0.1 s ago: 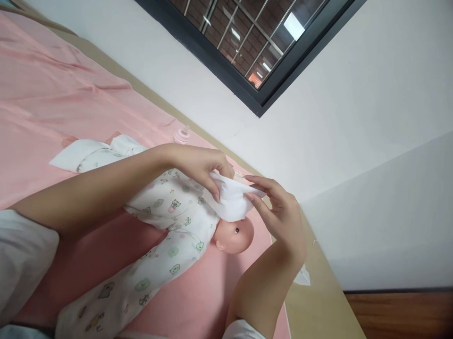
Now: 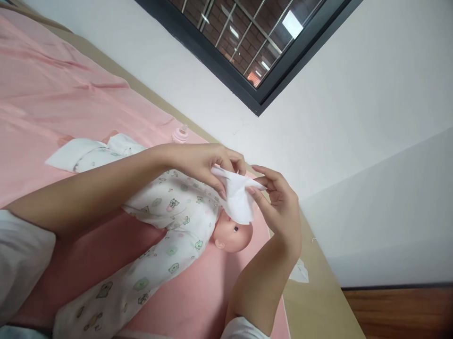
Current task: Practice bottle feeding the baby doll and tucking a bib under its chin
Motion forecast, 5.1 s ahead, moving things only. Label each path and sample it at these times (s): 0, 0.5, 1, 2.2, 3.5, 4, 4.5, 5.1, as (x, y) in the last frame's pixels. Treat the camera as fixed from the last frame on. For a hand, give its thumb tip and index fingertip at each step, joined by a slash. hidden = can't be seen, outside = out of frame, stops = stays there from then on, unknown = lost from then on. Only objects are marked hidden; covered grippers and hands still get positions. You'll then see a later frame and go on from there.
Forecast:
white tissue: (238, 193) (226, 188) (224, 212) (225, 208) (229, 204) (230, 208) (229, 213) (228, 210)
left hand: (229, 204)/(229, 198) (237, 193)/(228, 188) (227, 216)/(225, 214) (224, 208)/(220, 203) (224, 202)/(222, 204) (220, 202)/(225, 211) (219, 209)/(219, 210) (217, 201)/(219, 204)
right hand: (250, 187)/(249, 170) (250, 180)/(259, 155) (239, 191)/(239, 187) (236, 194)/(237, 191) stops

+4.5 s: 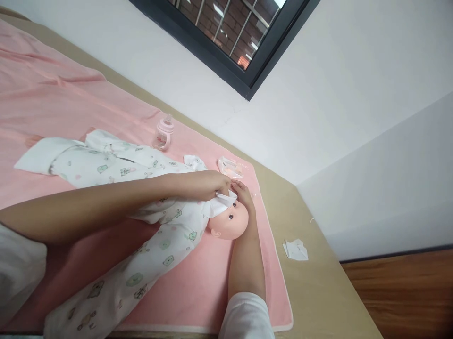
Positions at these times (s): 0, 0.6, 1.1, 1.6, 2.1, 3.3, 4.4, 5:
white tissue: (224, 202) (222, 198) (222, 195) (223, 196) (224, 201) (223, 193) (224, 192) (224, 202)
left hand: (211, 198)/(210, 198) (209, 190)/(211, 193) (208, 186)/(211, 194) (212, 189)/(217, 199) (213, 197)/(216, 206) (211, 188)/(211, 191) (210, 188)/(212, 190) (211, 194)/(224, 207)

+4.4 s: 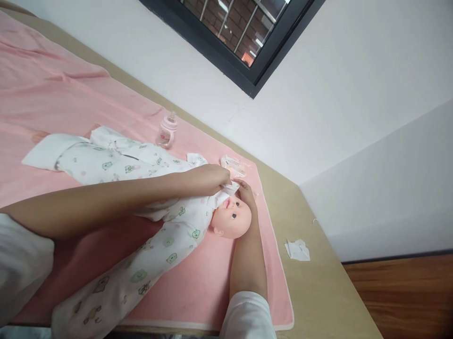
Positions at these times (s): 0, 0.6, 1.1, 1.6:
white tissue: (228, 191) (227, 201) (229, 197) (228, 191)
left hand: (213, 186)/(215, 189) (215, 192)/(227, 206) (211, 189)/(213, 197) (213, 186)/(213, 191)

